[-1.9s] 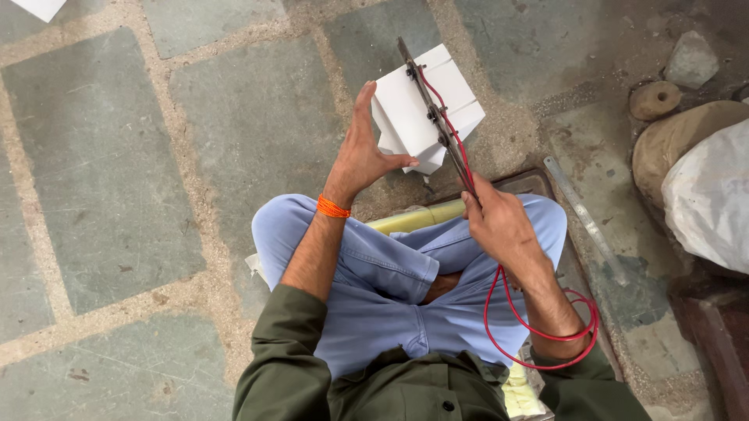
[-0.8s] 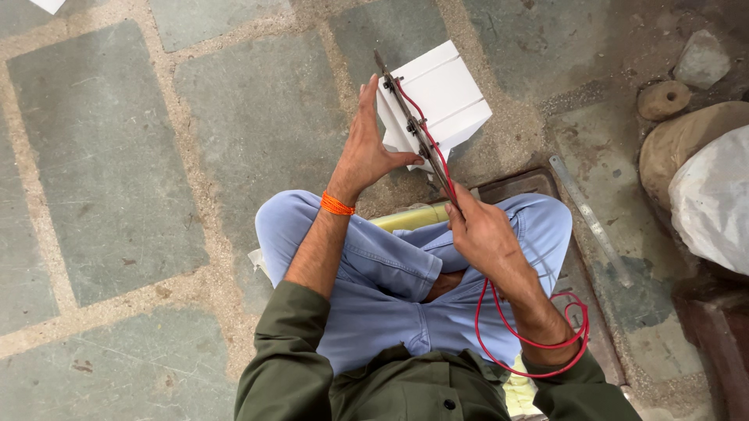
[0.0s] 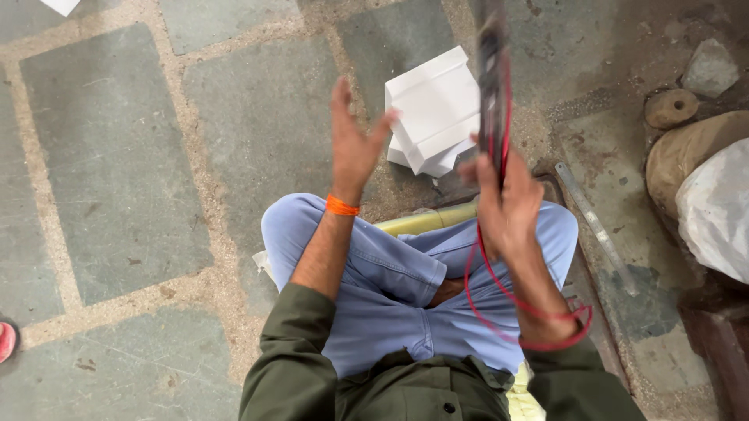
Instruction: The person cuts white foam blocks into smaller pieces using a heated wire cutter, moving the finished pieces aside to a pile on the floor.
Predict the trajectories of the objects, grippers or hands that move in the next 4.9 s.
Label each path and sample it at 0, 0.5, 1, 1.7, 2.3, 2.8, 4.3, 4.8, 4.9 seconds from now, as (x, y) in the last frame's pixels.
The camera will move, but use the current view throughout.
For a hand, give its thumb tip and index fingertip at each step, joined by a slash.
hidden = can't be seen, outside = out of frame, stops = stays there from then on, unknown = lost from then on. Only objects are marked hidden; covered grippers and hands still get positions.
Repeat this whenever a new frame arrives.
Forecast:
hot wire cutter with red cable: (493, 94) (522, 62) (572, 106) (608, 93) (589, 117) (580, 97) (639, 105) (653, 104) (650, 104)
white foam block: (433, 105) (433, 105) (433, 105) (453, 111) (488, 212) hidden hidden hidden hidden
white foam block: hidden hidden outside outside outside outside outside (461, 93) (444, 89)
left hand: (387, 110)/(333, 79) (349, 174)/(308, 109) outside (477, 173)/(471, 132) (468, 191)/(454, 168) outside outside (409, 142)/(412, 129) (407, 147)/(398, 116)
right hand: (484, 158)/(482, 136) (498, 119)/(499, 100) (541, 132)/(556, 114) (566, 130)/(563, 130) (563, 128)/(561, 128) (548, 115)/(546, 116) (585, 121)/(589, 121) (594, 129)/(596, 129) (594, 127)/(596, 125)

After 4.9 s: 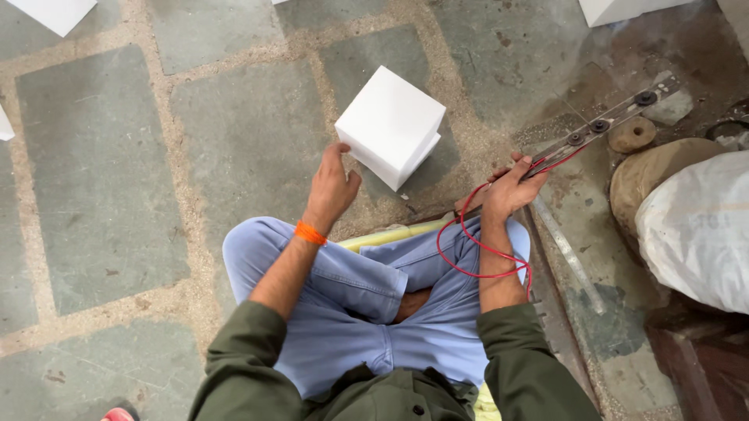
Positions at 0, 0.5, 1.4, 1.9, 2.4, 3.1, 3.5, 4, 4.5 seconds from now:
hot wire cutter with red cable: (576, 140) (562, 129) (466, 119) (449, 123) (432, 126) (411, 135) (399, 139) (389, 143) (381, 140)
white foam block: (390, 119) (392, 109) (405, 114) (399, 113) (399, 116) (401, 116) stops
left hand: (354, 172)/(345, 143) (398, 164)/(326, 102) (395, 170)/(344, 91) (394, 170)/(342, 90) (393, 170)/(340, 90) (394, 172)/(341, 92) (394, 172)/(344, 92) (393, 171)/(340, 91) (371, 155)/(295, 85)
right hand: (529, 159)/(532, 157) (520, 162)/(524, 166) (472, 173)/(481, 173) (461, 177)/(473, 176) (446, 186)/(455, 182) (429, 196)/(435, 190) (419, 201)/(426, 193) (411, 207)/(415, 194) (406, 210)/(409, 196)

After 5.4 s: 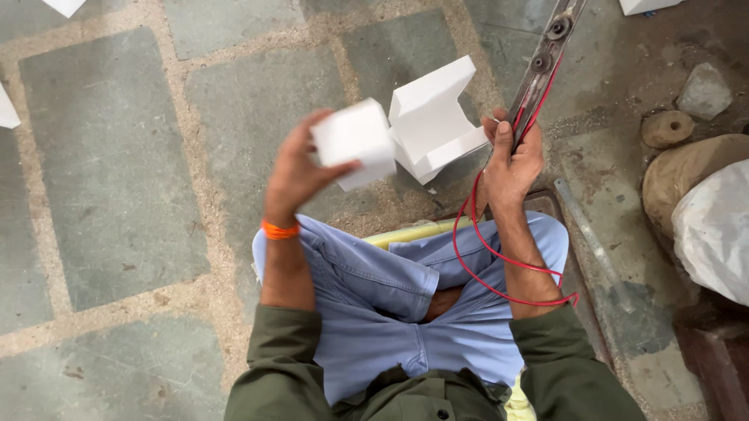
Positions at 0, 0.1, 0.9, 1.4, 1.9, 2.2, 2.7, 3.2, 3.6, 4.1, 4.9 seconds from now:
hot wire cutter with red cable: (536, 80) (539, 75) (588, 134) (579, 127) (597, 123) (600, 120) (556, 139) (568, 131) (606, 121) (639, 160) (614, 126)
white foam block: (437, 119) (437, 119) (437, 119) (484, 179) hidden hidden hidden hidden hidden hidden hidden
white foam cut-out piece: (353, 144) (308, 132) hidden hidden hidden hidden hidden hidden hidden hidden hidden
white foam block: hidden hidden hidden hidden hidden hidden outside outside outside (391, 41) (431, 105)
left hand: (359, 165)/(334, 109) (295, 153)/(268, 116) (318, 200)/(307, 181) (474, 170)/(464, 137) (224, 83)/(220, 78) outside outside outside outside (380, 99)/(352, 82) (409, 170)/(387, 69)
right hand: (504, 124)/(506, 115) (505, 122)/(506, 111) (553, 159)/(552, 154) (545, 153)/(539, 152) (557, 149)/(554, 147) (555, 150)/(552, 144) (522, 164)/(517, 160) (532, 154)/(528, 148) (555, 144)/(553, 136) (576, 170)/(577, 164) (554, 160)/(559, 155)

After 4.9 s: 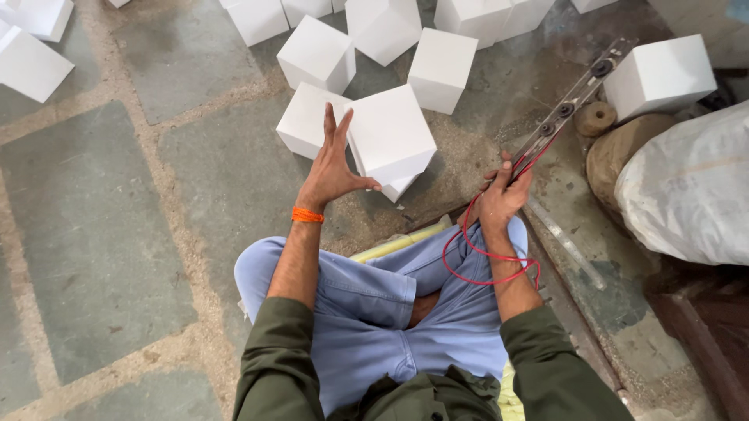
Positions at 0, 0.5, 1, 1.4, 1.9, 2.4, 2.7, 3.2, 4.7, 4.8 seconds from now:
hot wire cutter with red cable: (550, 126) (521, 107) (492, 124) (475, 130) (459, 131) (446, 137) (437, 141) (425, 150) (398, 165) (394, 164)
white foam block: (390, 133) (397, 128) (410, 133) (412, 134) (409, 133) (408, 137) (408, 138) (409, 135) (414, 135) (416, 134)
left hand: (381, 193)/(346, 109) (391, 185)/(353, 117) (410, 184)/(369, 124) (408, 184)/(363, 119) (407, 184)/(359, 119) (406, 185)/(358, 120) (407, 185)/(359, 121) (406, 187)/(360, 123) (405, 186)/(351, 118) (404, 189)/(346, 118)
right hand: (508, 164)/(511, 158) (505, 158)/(506, 148) (499, 175)/(498, 164) (488, 180)/(487, 172) (476, 184)/(476, 178) (465, 192)/(466, 185) (459, 198)/(459, 191) (446, 207)/(446, 197) (425, 223)/(425, 210) (425, 223)/(424, 208)

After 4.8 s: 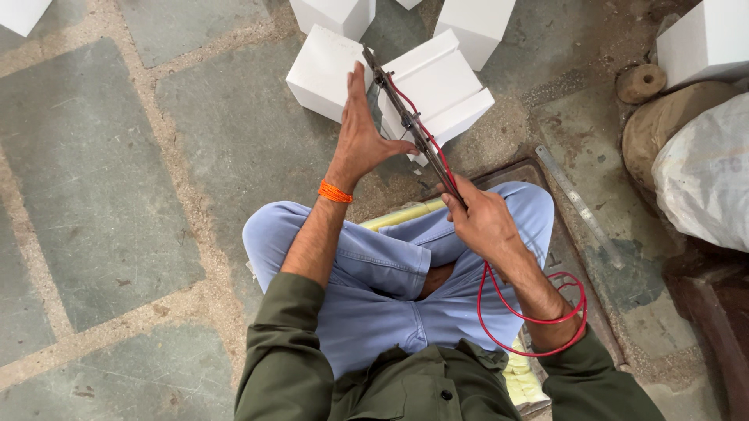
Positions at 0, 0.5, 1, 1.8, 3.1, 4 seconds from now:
hot wire cutter with red cable: (413, 126) (564, 110) (575, 116) (576, 113) (569, 112) (568, 115)
white foam block: (438, 90) (433, 96) (407, 112) (433, 93) (406, 100) hidden
left hand: (420, 154)/(359, 67) (405, 121)/(350, 75) (397, 144)/(358, 78) (408, 142)/(386, 96) (267, 178)/(259, 159) (127, 54)/(122, 38)
right hand: (443, 195)/(444, 178) (512, 164)/(507, 153) (536, 154)/(531, 147) (537, 152)/(535, 146) (531, 151)/(536, 139) (529, 151)/(532, 142)

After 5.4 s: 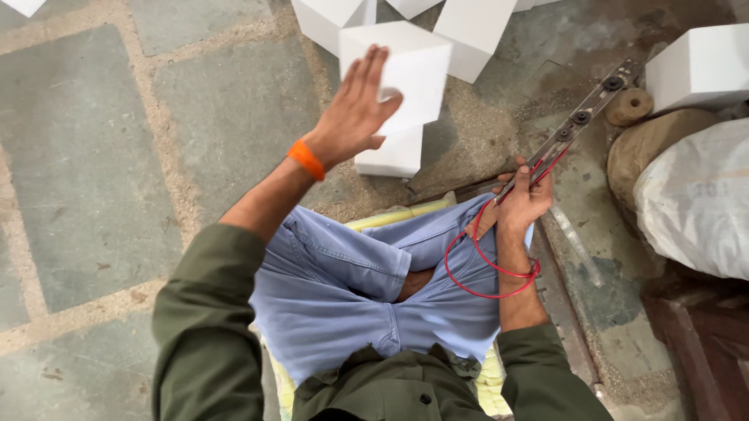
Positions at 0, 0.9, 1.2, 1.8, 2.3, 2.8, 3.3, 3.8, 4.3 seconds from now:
hot wire cutter with red cable: (564, 136) (488, 106) (466, 113) (453, 114) (434, 116) (421, 123) (404, 132) (392, 138) (380, 142)
white foam block: (396, 72) (397, 109) stops
left hand: (381, 130)/(388, 99) (391, 172)/(354, 90) (391, 172)/(349, 88) (391, 172)/(349, 87) (388, 173)/(344, 83) (387, 171)/(343, 83) (387, 173)/(340, 84) stops
right hand: (526, 167)/(525, 161) (492, 167)/(492, 154) (480, 174)/(478, 162) (469, 178)/(469, 167) (455, 183)/(454, 172) (442, 189)/(441, 179) (430, 198)/(429, 185) (419, 205)/(418, 186) (411, 211)/(409, 193)

